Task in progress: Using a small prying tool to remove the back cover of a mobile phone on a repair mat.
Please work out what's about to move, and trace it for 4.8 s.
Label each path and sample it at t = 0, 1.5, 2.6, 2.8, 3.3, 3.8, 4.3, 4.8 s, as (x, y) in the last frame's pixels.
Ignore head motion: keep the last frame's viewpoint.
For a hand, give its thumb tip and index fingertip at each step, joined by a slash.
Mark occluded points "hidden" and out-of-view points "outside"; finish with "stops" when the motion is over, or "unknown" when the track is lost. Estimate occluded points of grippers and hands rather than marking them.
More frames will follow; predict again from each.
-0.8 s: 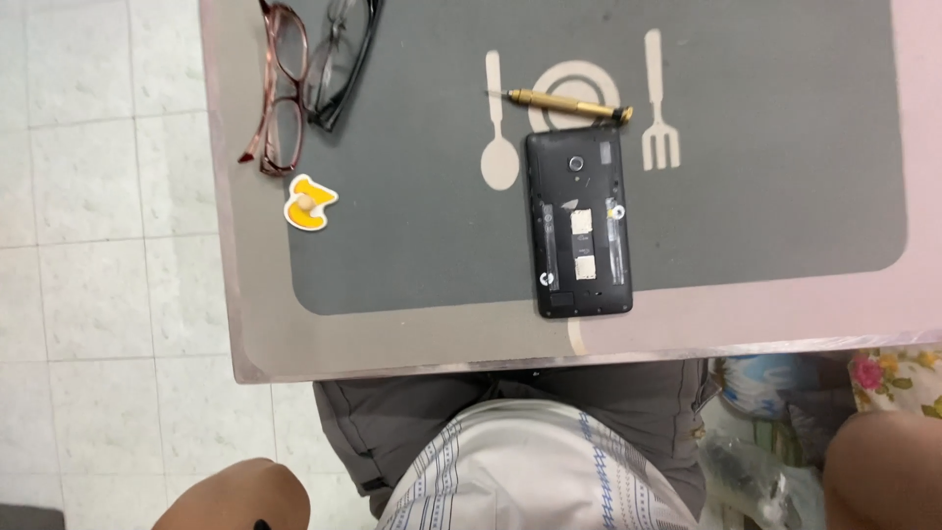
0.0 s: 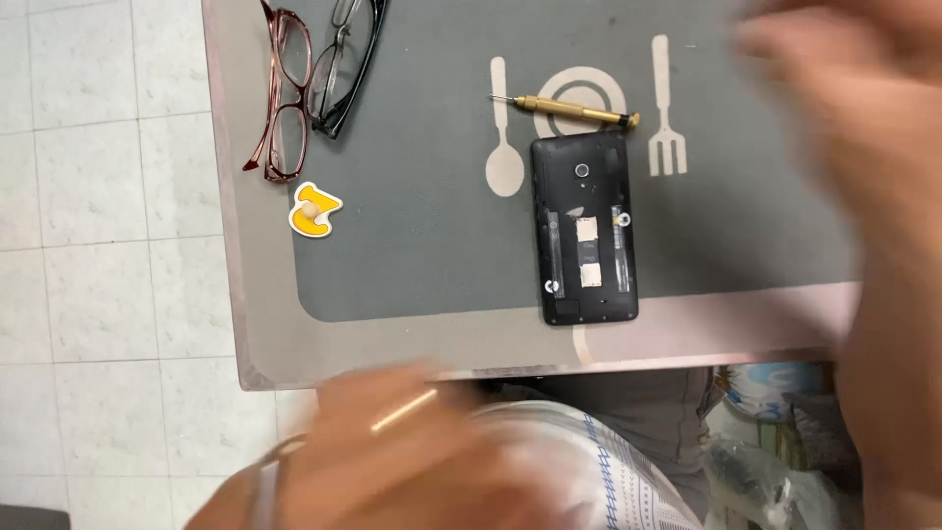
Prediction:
small gold screwdriver: (571, 110) outside (751, 14) outside (641, 14) (671, 19) (629, 45) (622, 43)
black mobile phone: (584, 228) (584, 228) (577, 176) stops
right hand: (689, 77)/(705, 29) outside (725, 8)/outside outside outside outside (602, 4)/outside (576, 17)/outside

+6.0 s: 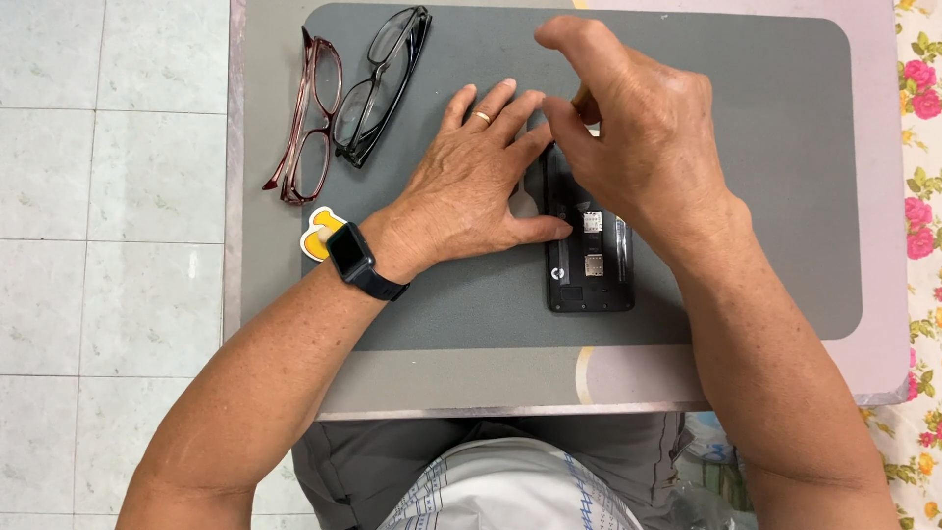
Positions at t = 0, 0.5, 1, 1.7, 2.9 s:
small gold screwdriver: (586, 103) (593, 97) (599, 86) (593, 94) (611, 88)
left hand: (565, 231)/(559, 125) (566, 230)/(561, 122) (566, 230)/(557, 128) (567, 231)/(556, 129) (562, 230)/(536, 125)
right hand: (572, 95)/(547, 41) (570, 96)/(564, 42) (577, 97)/(570, 40) (588, 107)/(557, 48) (590, 92)/(596, 67)

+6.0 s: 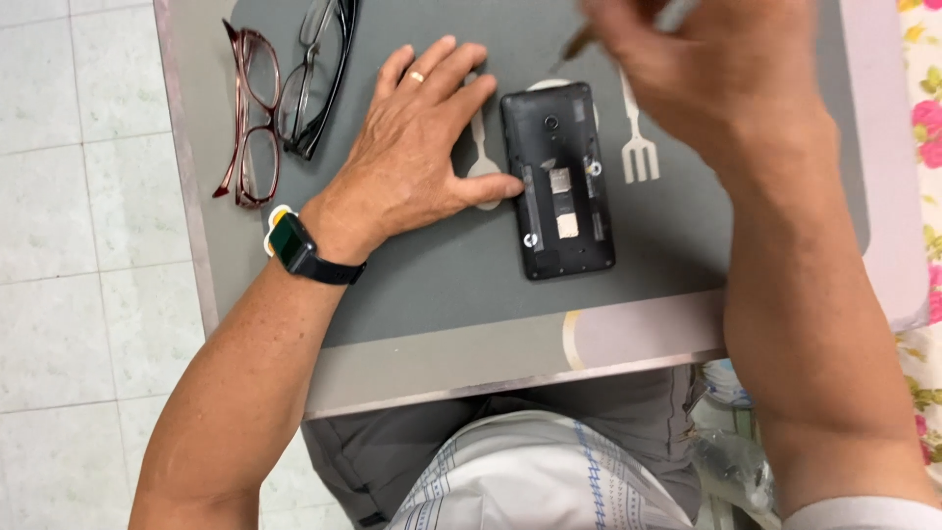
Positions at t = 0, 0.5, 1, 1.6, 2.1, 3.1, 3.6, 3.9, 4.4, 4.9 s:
small gold screwdriver: hidden (639, 26) (627, 36) (607, 26) (609, 40) (611, 30) (605, 42) stops
left hand: (517, 190)/(490, 89) (529, 162)/(491, 88) stops

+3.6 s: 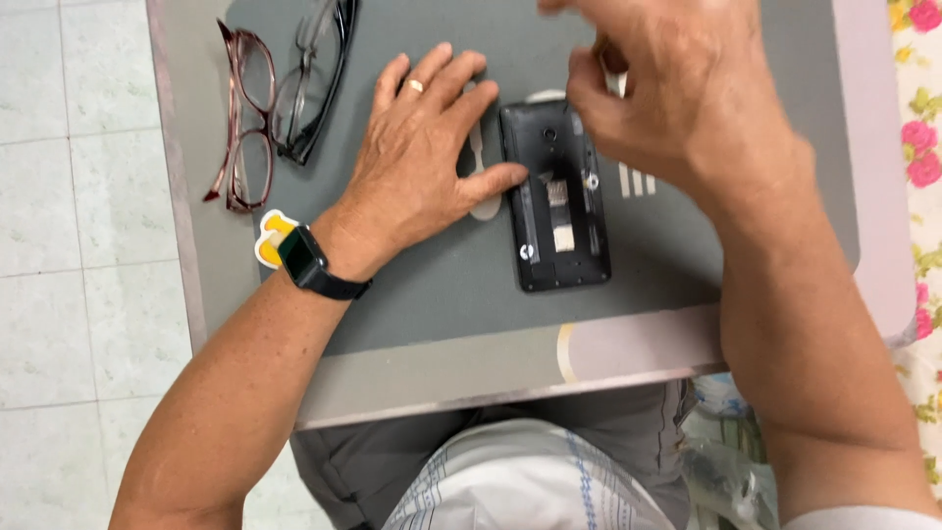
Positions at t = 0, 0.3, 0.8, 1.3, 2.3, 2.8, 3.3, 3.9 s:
right hand: (597, 44)/(607, 52) (598, 49)/(557, 7) (582, 34)/(560, 12) (600, 48)/(627, 68) (610, 55)/(623, 69) (606, 52)/(628, 67) (604, 38)/(564, 14) (597, 44)/(567, 13)

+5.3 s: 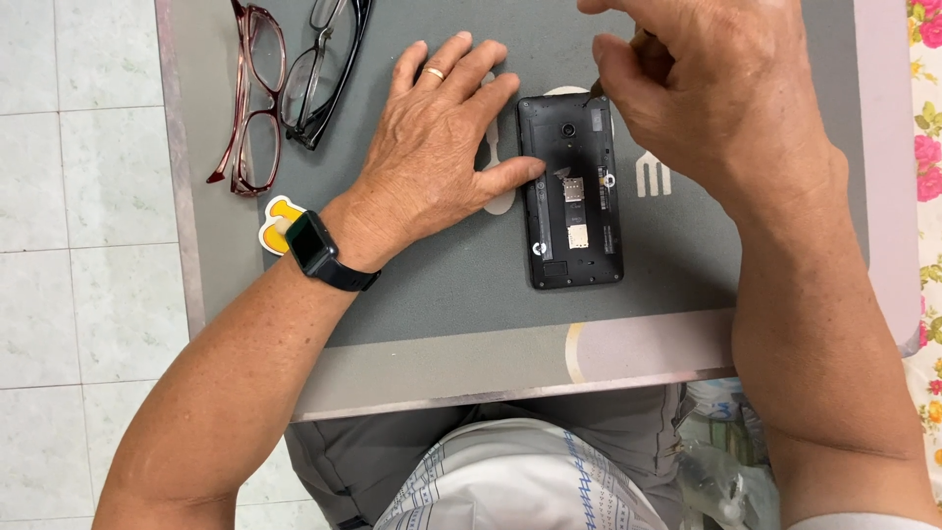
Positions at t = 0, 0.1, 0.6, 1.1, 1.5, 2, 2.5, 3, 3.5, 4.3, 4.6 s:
small gold screwdriver: (634, 47) (636, 46) (674, 31) (671, 27) (674, 25) (677, 23) (678, 24) (666, 28) (668, 35) (671, 47) (673, 52)
left hand: (540, 169)/(512, 90) (540, 169)/(511, 89) (537, 170)/(512, 90) (538, 171)/(513, 88) (536, 171)/(512, 87) (536, 172)/(512, 87) (537, 170)/(512, 88) (683, 346)/(693, 287) (589, 231)/(626, 195) (531, 171)/(530, 101) (533, 197)/(538, 115)
right hand: (630, 38)/(593, 8) (630, 36)/(592, 7) (672, 8)/outside (664, 9)/outside (670, 15)/outside (676, 12)/outside (676, 13)/outside (667, 15)/outside (705, 20)/outside (670, 29)/outside (663, 37)/outside

